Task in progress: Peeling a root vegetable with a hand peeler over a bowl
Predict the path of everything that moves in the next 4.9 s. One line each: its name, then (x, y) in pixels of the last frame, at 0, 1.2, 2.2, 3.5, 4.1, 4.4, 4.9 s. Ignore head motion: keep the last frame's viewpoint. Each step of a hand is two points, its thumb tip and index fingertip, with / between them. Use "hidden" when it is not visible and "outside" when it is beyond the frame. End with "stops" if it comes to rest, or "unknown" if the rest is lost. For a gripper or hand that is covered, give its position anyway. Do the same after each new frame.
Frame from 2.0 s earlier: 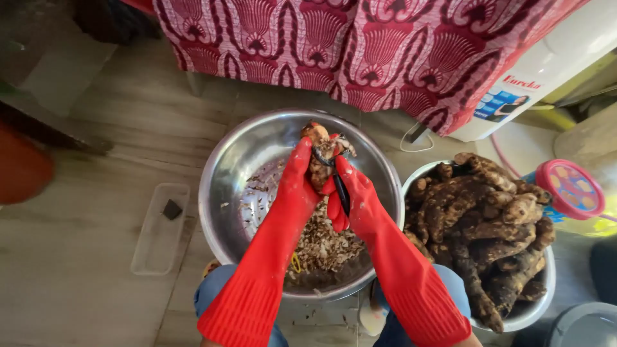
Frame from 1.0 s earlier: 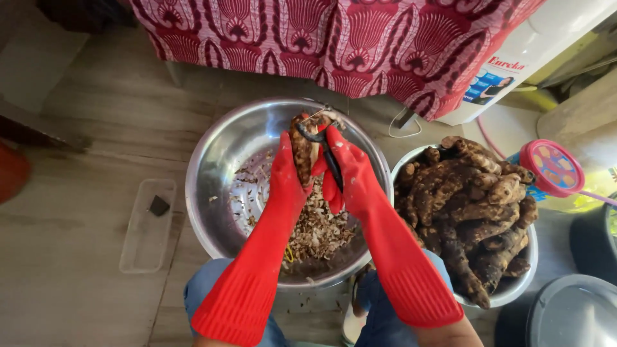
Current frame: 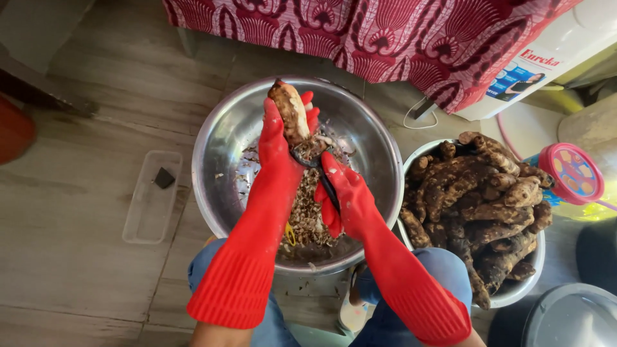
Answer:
partly peeled root vegetable: (291, 115) (305, 127) (319, 145) (311, 140) (302, 133) (293, 128) (294, 128)
black hand peeler: (321, 169) (326, 170) (332, 156) (325, 156) (329, 162) (321, 176) (332, 163)
left hand: (261, 104)/(296, 91) (277, 109)/(314, 102) (300, 121)/(308, 113) (286, 121)/(313, 105) (279, 111)/(304, 95) (268, 113)/(292, 94) (272, 109)/(295, 90)
right hand: (328, 156)/(318, 197) (333, 157)/(321, 191) (343, 144)/(328, 178) (330, 153)/(321, 189) (341, 148)/(328, 186) (330, 166)/(322, 198) (344, 153)/(331, 188)

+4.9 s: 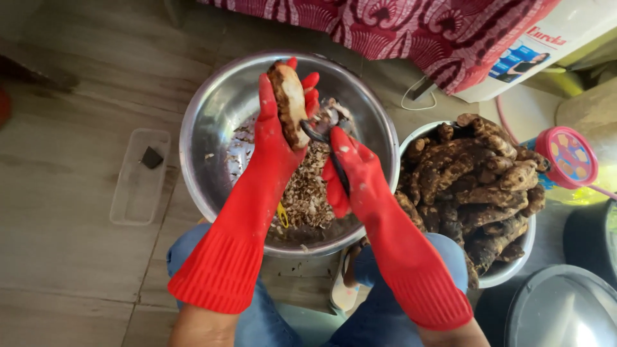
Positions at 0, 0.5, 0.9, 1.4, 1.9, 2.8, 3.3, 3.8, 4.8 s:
black hand peeler: (330, 145) (319, 159) (334, 147) (312, 157) (327, 137) (316, 151) (333, 142) (319, 144) (316, 146)
left hand: (265, 83)/(292, 63) (262, 87)/(287, 65) (262, 81)/(289, 63) (250, 82)/(282, 62) (266, 84)/(306, 69) (265, 87)/(301, 69) (252, 81)/(284, 60) (261, 85)/(306, 61) (291, 41)/(308, 33)
right hand: (343, 134)/(327, 171) (327, 144)/(320, 182) (347, 133)/(333, 173) (320, 142)/(314, 181) (340, 120)/(324, 162) (322, 136)/(315, 174) (344, 129)/(330, 174) (332, 129)/(318, 173) (329, 139)/(324, 180)

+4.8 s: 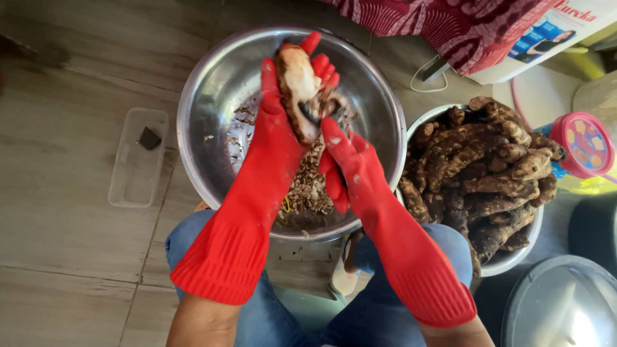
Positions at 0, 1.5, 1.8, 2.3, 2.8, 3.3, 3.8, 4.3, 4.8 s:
partly peeled root vegetable: (299, 91) (326, 104) (331, 97) (318, 100) (326, 109) (309, 88) (324, 93) (305, 86) (317, 95)
black hand peeler: (325, 128) (347, 112) (350, 147) (368, 125) (347, 119) (364, 137) (341, 116) (352, 155) (340, 135)
left hand: (298, 10)/(316, 2) (289, 54)/(338, 58) (298, 74)/(332, 53) (288, 64)/(324, 48) (300, 70)/(336, 56) (279, 57)/(316, 37) (296, 61)/(337, 44) (272, 53)/(312, 40) (299, 50)/(309, 36)
right hand: (339, 121)/(331, 164) (342, 104)/(334, 143) (352, 138)/(338, 175) (378, 114)/(355, 157) (350, 115)/(335, 155) (375, 128)/(354, 169) (350, 105)/(335, 146) (360, 151)/(345, 184) (339, 129)/(328, 162)

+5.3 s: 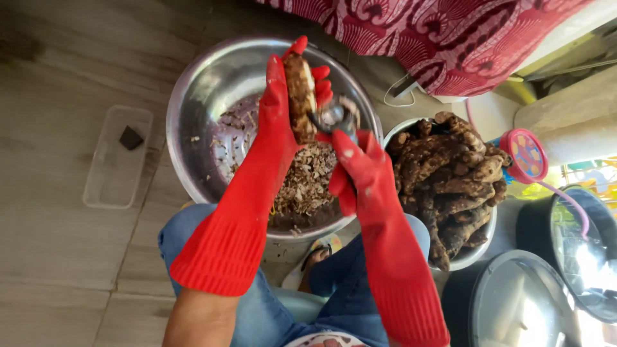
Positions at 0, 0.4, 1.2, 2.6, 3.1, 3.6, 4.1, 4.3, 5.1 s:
partly peeled root vegetable: (301, 98) (311, 120) (328, 123) (319, 116) (303, 106) (315, 101) (307, 115) (309, 116) (331, 122)
black hand peeler: (342, 128) (345, 95) (349, 124) (343, 142) (353, 162) (336, 142) (343, 125) (339, 113) (365, 149)
left hand: (274, 59)/(301, 41) (292, 67)/(311, 52) (317, 83)/(337, 76) (306, 78)/(334, 81) (276, 67)/(314, 64) (293, 67)/(333, 65) (296, 76)/(325, 69) (299, 72)/(332, 65) (322, 89)/(346, 79)
right hand: (344, 138)/(326, 140) (324, 109)/(331, 129) (334, 126)/(341, 158) (328, 152)/(326, 182) (334, 171)/(339, 200) (322, 147)/(321, 169) (329, 133)/(327, 160) (323, 117)/(325, 150) (346, 145)/(341, 162)

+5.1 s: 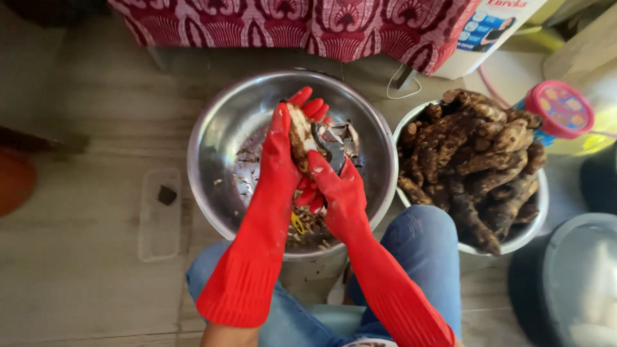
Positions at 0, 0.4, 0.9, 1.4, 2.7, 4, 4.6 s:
partly peeled root vegetable: (302, 137) (284, 156) (286, 162) (294, 164) (283, 141) (273, 144) (278, 141)
black hand peeler: (335, 154) (314, 173) (326, 138) (304, 136) (315, 179) (320, 196) (312, 177)
left hand: (281, 110)/(307, 94) (256, 154)/(269, 137) (258, 138)/(282, 123) (275, 138)/(288, 137) (253, 119)/(277, 105) (241, 128)/(264, 112) (254, 126)/(259, 103)
right hand: (313, 156)/(316, 172) (294, 179)/(309, 193) (319, 144)/(314, 165) (294, 151)/(306, 170) (309, 192)/(321, 218) (313, 201)/(324, 228) (317, 179)/(315, 212)

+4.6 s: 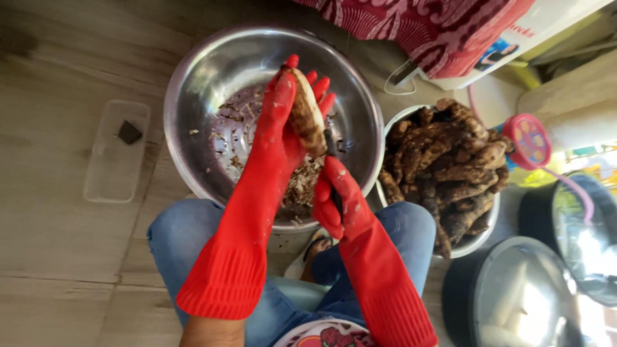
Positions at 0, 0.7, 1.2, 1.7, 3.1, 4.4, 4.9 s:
partly peeled root vegetable: (306, 112) (305, 112) (314, 102) (325, 92) (306, 93) (303, 92) (321, 103)
black hand peeler: (332, 159) (339, 90) (340, 85) (344, 151) (353, 164) (355, 168) (381, 117)
left hand: (287, 88)/(293, 63) (282, 79)/(302, 67) (309, 49)/(331, 57) (296, 54)/(336, 53) (286, 53)/(319, 52) (267, 53)/(297, 52) (290, 71)/(328, 65)
right hand: (336, 162)/(327, 196) (323, 99)/(330, 134) (322, 101)/(326, 142) (331, 161)/(331, 195) (344, 171)/(344, 192) (348, 176)/(343, 203) (391, 120)/(355, 142)

